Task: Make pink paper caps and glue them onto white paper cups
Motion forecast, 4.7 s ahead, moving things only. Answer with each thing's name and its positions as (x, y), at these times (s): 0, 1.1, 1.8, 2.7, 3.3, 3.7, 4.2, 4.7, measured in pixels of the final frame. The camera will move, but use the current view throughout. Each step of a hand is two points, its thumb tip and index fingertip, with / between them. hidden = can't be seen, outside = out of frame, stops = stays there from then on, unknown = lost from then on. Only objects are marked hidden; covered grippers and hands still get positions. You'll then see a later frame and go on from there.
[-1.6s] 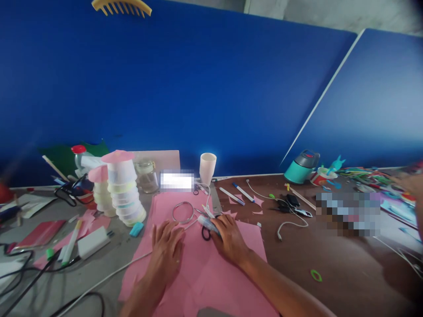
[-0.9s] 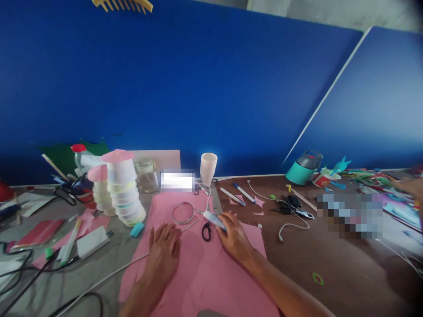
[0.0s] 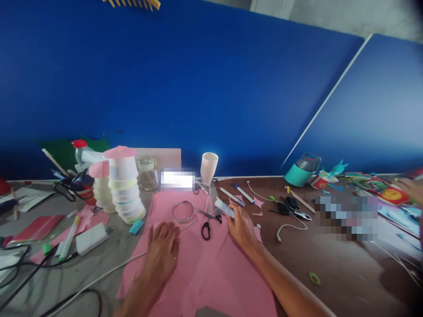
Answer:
small glue bottle with blue label: (225, 209) (233, 202) (230, 206) (201, 232) (222, 212) (228, 207) (219, 218) (221, 219)
left hand: (173, 236)/(180, 232) (180, 242)/(186, 232) (201, 283)/(201, 259) (187, 249)/(187, 237) (180, 240)/(178, 234) (177, 240)/(177, 236) stops
right hand: (231, 216)/(226, 208) (234, 208)/(233, 203) (232, 208)/(231, 207) (210, 238)/(203, 232) (225, 216)/(222, 214) (229, 213)/(231, 201) (224, 221)/(221, 217) (228, 222)/(224, 219)

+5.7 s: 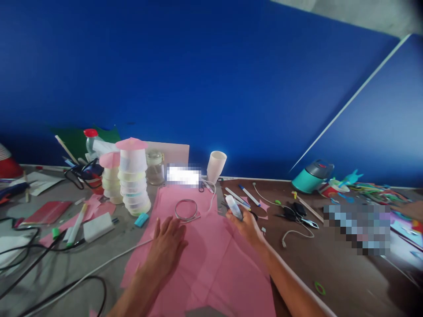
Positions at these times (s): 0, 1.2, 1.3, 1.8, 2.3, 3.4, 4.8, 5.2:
small glue bottle with blue label: (234, 207) (235, 191) (225, 198) (224, 195) (220, 190) stops
black-handled scissors: (223, 215) (223, 215) hidden hidden hidden hidden (241, 220) (245, 215)
right hand: (229, 214)/(229, 216) (230, 197)/(232, 199) (222, 202)/(224, 206) (227, 197)/(227, 196) (222, 190)/(224, 191) (236, 199)/(232, 196) (247, 217)/(244, 218) (246, 219)/(241, 219)

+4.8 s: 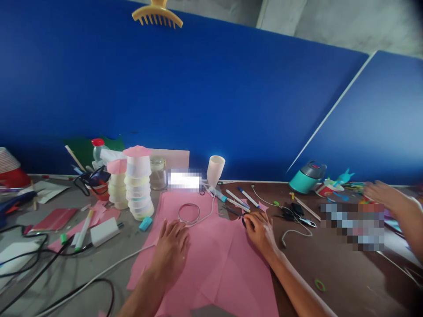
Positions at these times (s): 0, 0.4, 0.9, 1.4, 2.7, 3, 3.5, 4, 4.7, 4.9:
white marker with yellow end: (238, 205) (238, 205) (235, 202) (236, 213) (248, 212) (234, 202) (226, 195) (217, 160) (228, 147) (218, 175)
white paper cup: (216, 165) (216, 165) (216, 165) (216, 165) (216, 165) (216, 165) (216, 165) (214, 166) (220, 153) (214, 171)
left hand: (186, 235)/(191, 232) (188, 237)/(195, 235) (192, 241)/(198, 241) (191, 244)/(197, 243) (189, 243)/(196, 238) (188, 244)/(195, 239) (188, 246)/(194, 240) (193, 245)/(196, 238) stops
right hand: (248, 218)/(244, 220) (247, 220)/(242, 221) (240, 206)/(238, 206) (242, 210)/(234, 206) (245, 220)/(243, 211) (233, 209)/(231, 201) (224, 196)/(219, 190) (222, 167)/(213, 163) (227, 157)/(220, 151) (222, 180)/(214, 176)

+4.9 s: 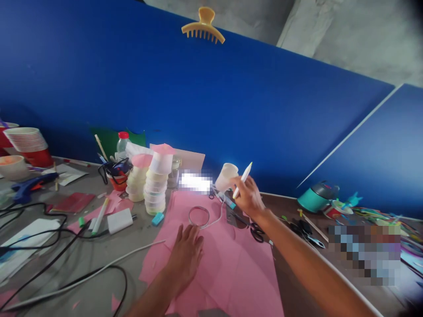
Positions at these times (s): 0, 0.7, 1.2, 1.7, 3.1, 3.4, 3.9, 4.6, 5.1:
white marker with yellow end: (243, 180) (228, 210) (211, 217) (229, 245) (243, 246) (235, 251) (235, 255) (233, 255) (247, 237)
white paper cup: (227, 176) (232, 202) (232, 206) stops
thin metal ring: (199, 216) (199, 216) (202, 215) (214, 238) (217, 253) (217, 254) (216, 260) (217, 260) (220, 254)
left hand: (201, 247)/(204, 241) (198, 247)/(203, 240) (198, 246)/(202, 241) (189, 241)/(197, 233) (194, 242)/(200, 238) (195, 242)/(200, 237) (196, 242)/(200, 237) (195, 242)/(200, 237) (191, 239)/(200, 238)
right hand: (235, 186)/(229, 181) (222, 217)/(213, 207) (210, 225)/(200, 221) (228, 252)/(216, 253) (233, 253)/(229, 239) (223, 269)/(220, 245) (221, 278)/(220, 250) (217, 287)/(218, 250) (235, 258)/(234, 234)

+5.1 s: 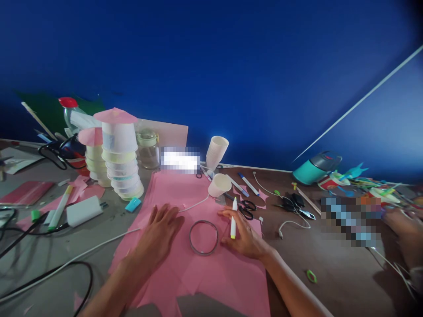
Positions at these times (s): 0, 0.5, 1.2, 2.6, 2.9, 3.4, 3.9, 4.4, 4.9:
white marker with yellow end: (234, 217) (227, 225) (228, 227) (226, 237) (226, 238) (227, 238) (226, 238) (226, 238) (230, 239)
thin metal ring: (204, 237) (199, 245) (198, 248) (195, 248) (194, 249) (195, 248) (194, 250) (191, 247) (192, 247)
left hand: (173, 224)/(184, 221) (185, 234)/(193, 226) (196, 277)/(202, 232) (189, 274)/(202, 233) (190, 273)/(203, 233) (195, 275)/(202, 228) (197, 277)/(203, 234) (189, 271)/(199, 233) (190, 269)/(201, 232)
right hand: (219, 240)/(220, 215) (219, 246)/(214, 229) (221, 250)/(214, 232) (220, 255)/(214, 243) (220, 255)/(214, 244) (220, 255)/(214, 244) (220, 256)/(214, 244) (220, 256)/(215, 245) (222, 252)/(218, 245)

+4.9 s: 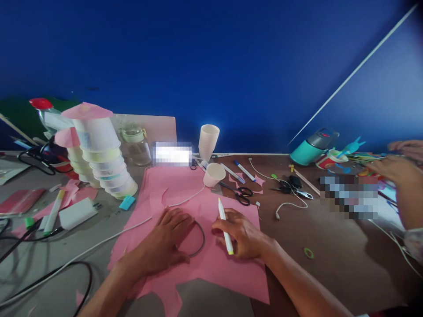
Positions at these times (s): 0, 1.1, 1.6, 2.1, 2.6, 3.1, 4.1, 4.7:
white marker with yellow end: (225, 226) (224, 224) (224, 224) (223, 224) (225, 223) (227, 222) (210, 231) (210, 232)
right hand: (219, 239)/(213, 234) (219, 239)/(214, 234) (219, 239)/(213, 233) (219, 239)/(213, 233) (217, 232)/(212, 227) (216, 230)/(211, 218) (196, 258)/(196, 234) (197, 254)/(196, 234)

